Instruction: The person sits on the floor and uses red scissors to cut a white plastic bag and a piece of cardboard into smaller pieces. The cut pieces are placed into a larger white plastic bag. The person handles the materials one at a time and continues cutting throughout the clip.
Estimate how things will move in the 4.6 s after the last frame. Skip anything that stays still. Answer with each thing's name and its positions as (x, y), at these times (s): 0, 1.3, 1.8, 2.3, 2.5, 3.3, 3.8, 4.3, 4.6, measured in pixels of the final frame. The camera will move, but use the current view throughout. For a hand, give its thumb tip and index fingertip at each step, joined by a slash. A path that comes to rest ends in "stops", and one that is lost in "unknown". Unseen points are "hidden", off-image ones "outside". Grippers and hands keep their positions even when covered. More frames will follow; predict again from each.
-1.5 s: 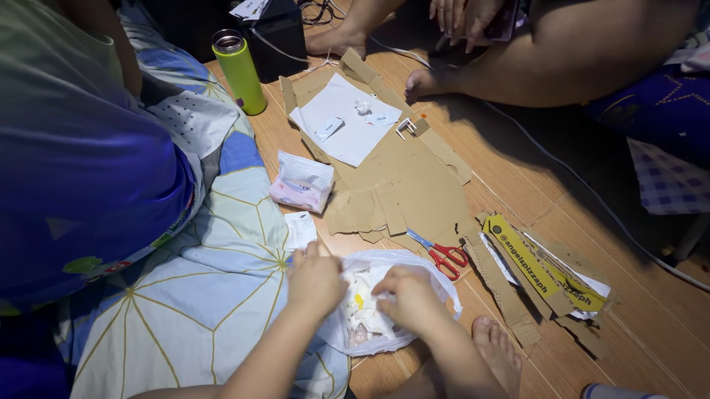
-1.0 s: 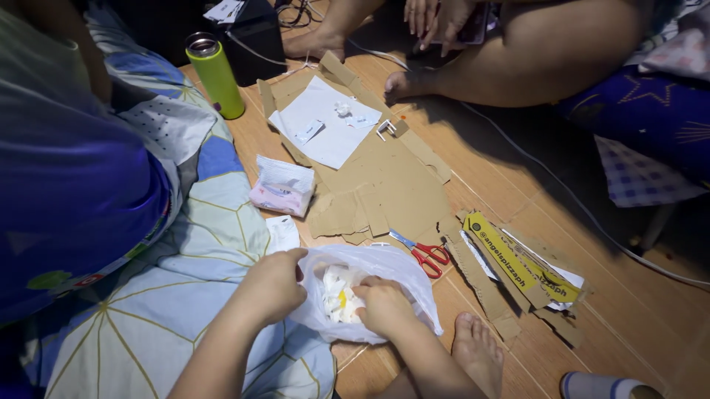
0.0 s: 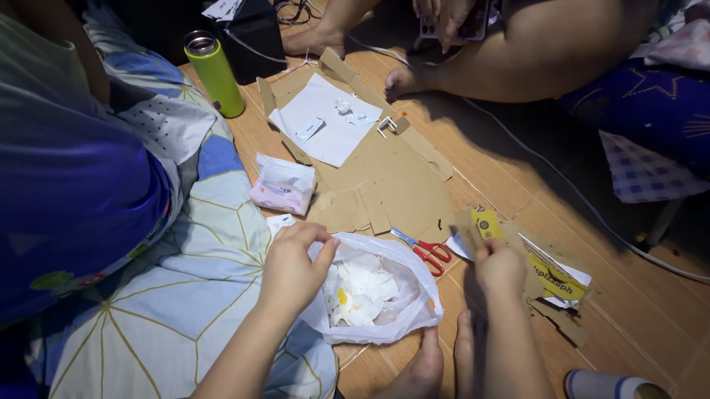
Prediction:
red-handled scissors: (425, 250) (478, 207) (467, 274) (429, 279) (429, 283) (424, 298) (420, 301) (437, 306) (425, 303)
long printed brown cardboard strip: (475, 246) (352, 284) (345, 318) (335, 314) (332, 310) (330, 322) (335, 326) (331, 320) (340, 323)
white plastic bag with scraps: (372, 287) (365, 315) stops
yellow printed cardboard piece: (490, 235) (493, 282) stops
left hand: (335, 244)/(327, 241) (359, 257)/(359, 264) (340, 294)/(351, 308) (336, 296)/(343, 311) (331, 300)/(334, 315) (331, 316)/(326, 326) (333, 321)/(328, 329) (330, 309)/(321, 322) (340, 307)/(332, 319)
right hand: (481, 248)/(484, 242) (508, 223)/(513, 211) (465, 284)/(494, 303) (434, 278)/(447, 319) (435, 278)/(452, 330) (426, 294)/(437, 332) (420, 305)/(440, 333) (440, 295)/(453, 340) (428, 301)/(442, 341)

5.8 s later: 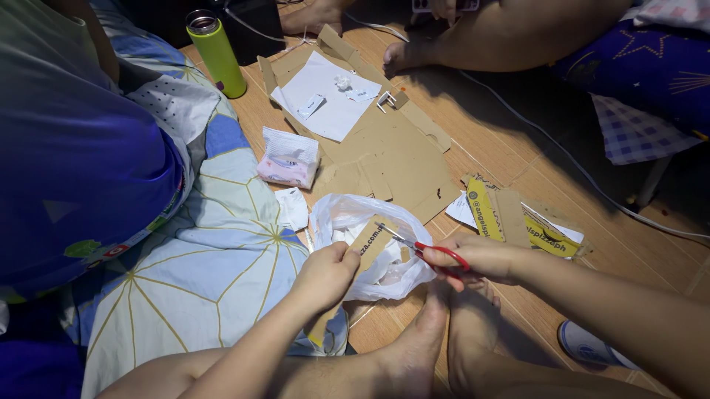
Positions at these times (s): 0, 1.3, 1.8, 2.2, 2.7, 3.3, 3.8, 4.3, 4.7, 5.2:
long printed brown cardboard strip: (353, 269) (350, 274) (356, 274) (354, 277) (358, 271) (357, 280) (358, 273) (367, 257) (369, 271) (367, 258)
left hand: (356, 252)/(352, 264) (357, 246)/(352, 260) (369, 248)/(364, 263) (362, 248)/(362, 260) (363, 236)/(359, 246) (369, 247)/(364, 260) (365, 237)/(364, 239) (370, 252)/(371, 265) (365, 264)/(368, 277) (363, 247)/(366, 256)
right hand: (427, 253)/(447, 278) (427, 252)/(449, 286) (420, 254)/(446, 273) (420, 258)/(445, 272) (421, 253)/(442, 280) (417, 273)/(445, 280) (428, 257)/(445, 287) (432, 264)/(455, 268) (427, 269)/(448, 275) (426, 260)/(447, 285)

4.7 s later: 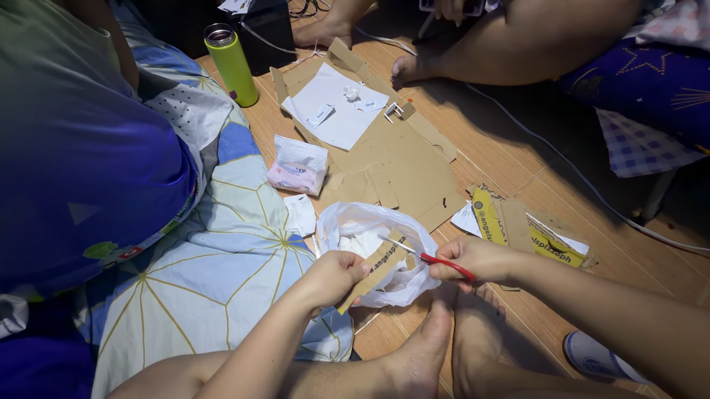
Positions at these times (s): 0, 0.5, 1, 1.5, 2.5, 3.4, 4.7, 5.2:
red-handled scissors: (433, 260) (433, 263) (431, 258) (435, 255) (427, 256) (430, 258) (420, 253) (420, 270)
long printed brown cardboard strip: (372, 274) (369, 261) (376, 266) (365, 263) (378, 258) (355, 239) (375, 250) (360, 249)
left hand: (368, 267)/(371, 280) (365, 250)/(368, 259) (375, 256)/(378, 265) (361, 255)/(367, 256) (376, 263)/(377, 245) (351, 239)/(347, 229) (371, 245)/(369, 237) (358, 246)/(352, 232)
right hand: (428, 272)/(449, 279) (428, 264)/(447, 288) (428, 268)/(448, 280) (428, 260)/(452, 280) (423, 271)/(446, 274) (421, 258)/(440, 284) (411, 267)/(436, 274) (419, 271)/(442, 305)

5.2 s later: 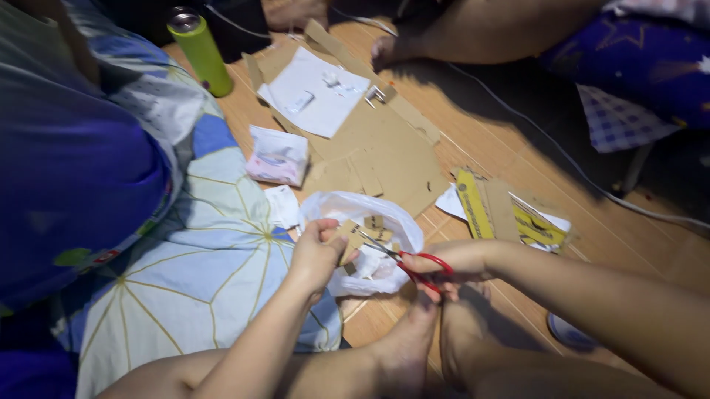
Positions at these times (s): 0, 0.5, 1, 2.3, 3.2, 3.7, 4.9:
red-handled scissors: (407, 260) (406, 253) (405, 250) (413, 244) (403, 249) (404, 245) (406, 251)
long printed brown cardboard strip: (346, 242) (352, 237) (344, 229) (349, 237) (361, 243) (369, 246) (368, 247)
left hand: (344, 239)/(338, 225) (349, 236)/(341, 225) (337, 227)/(335, 228) (339, 233)/(341, 230) (355, 238)/(353, 237) (360, 240)/(357, 241) (361, 240)/(363, 245)
right hand: (407, 261)/(431, 294) (398, 252)/(418, 283) (399, 248)/(418, 281) (406, 248)/(427, 274) (396, 259)/(416, 272) (398, 250)/(425, 272) (401, 266)/(431, 270)

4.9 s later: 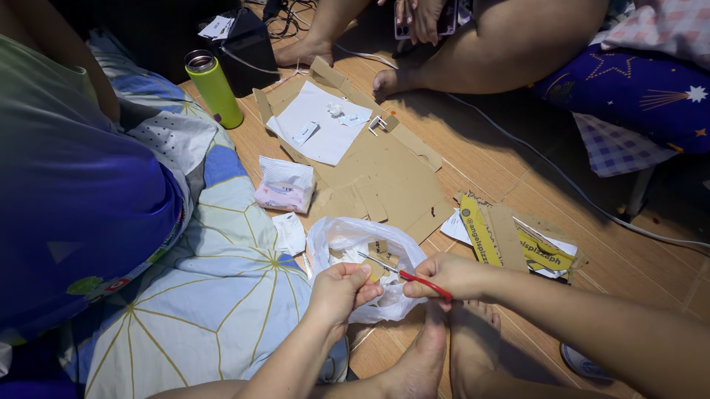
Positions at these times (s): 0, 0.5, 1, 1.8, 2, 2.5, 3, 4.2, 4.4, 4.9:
long printed brown cardboard strip: (372, 273) (366, 265) (365, 266) (377, 275) (376, 276) (361, 268) (359, 258) (373, 268) stops
left hand: (365, 266)/(367, 271) (354, 256)/(358, 265) (355, 259)/(360, 265) (367, 265)/(373, 273) (367, 265)/(372, 273) (354, 257)/(357, 264) (349, 254)/(351, 255) (364, 268)/(369, 272) stops
right hand: (405, 292)/(435, 297) (409, 288)/(427, 305) (408, 298)/(438, 299) (405, 295)/(436, 300) (406, 296)/(436, 299) (414, 291)/(445, 294) (408, 288)/(426, 314) (408, 291)/(438, 308) (406, 294)/(429, 313) (409, 302)/(440, 302)

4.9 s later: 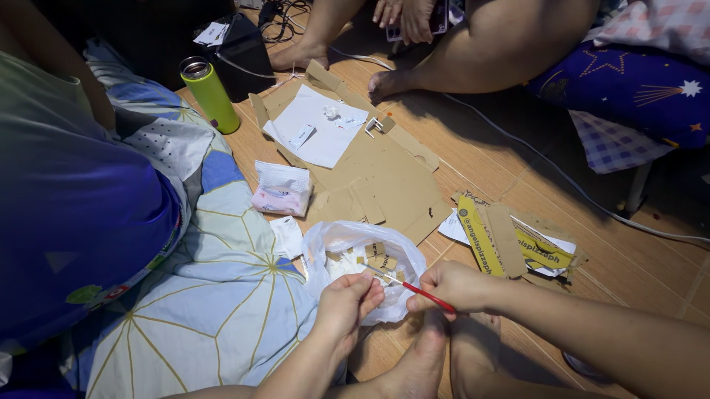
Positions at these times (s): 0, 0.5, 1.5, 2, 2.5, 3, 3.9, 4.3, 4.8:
small cardboard scrap: hidden hidden (351, 254) (369, 265) (372, 268) (379, 278) (383, 275) (375, 269) (379, 276)
left hand: (366, 274)/(371, 278) (357, 272)/(358, 268) (353, 256)/(356, 261) (362, 259)/(367, 262) (361, 262)/(367, 265) (371, 276)/(375, 278) (363, 260)/(367, 261) (364, 266)/(370, 266) (367, 270)/(373, 271)
right hand: (406, 306)/(437, 306) (414, 290)/(444, 296) (408, 293)/(437, 310) (400, 286)/(427, 300) (408, 296)/(438, 295) (404, 294)/(435, 303) (404, 287)/(430, 305) (408, 298)/(442, 291) (407, 298)/(431, 301)

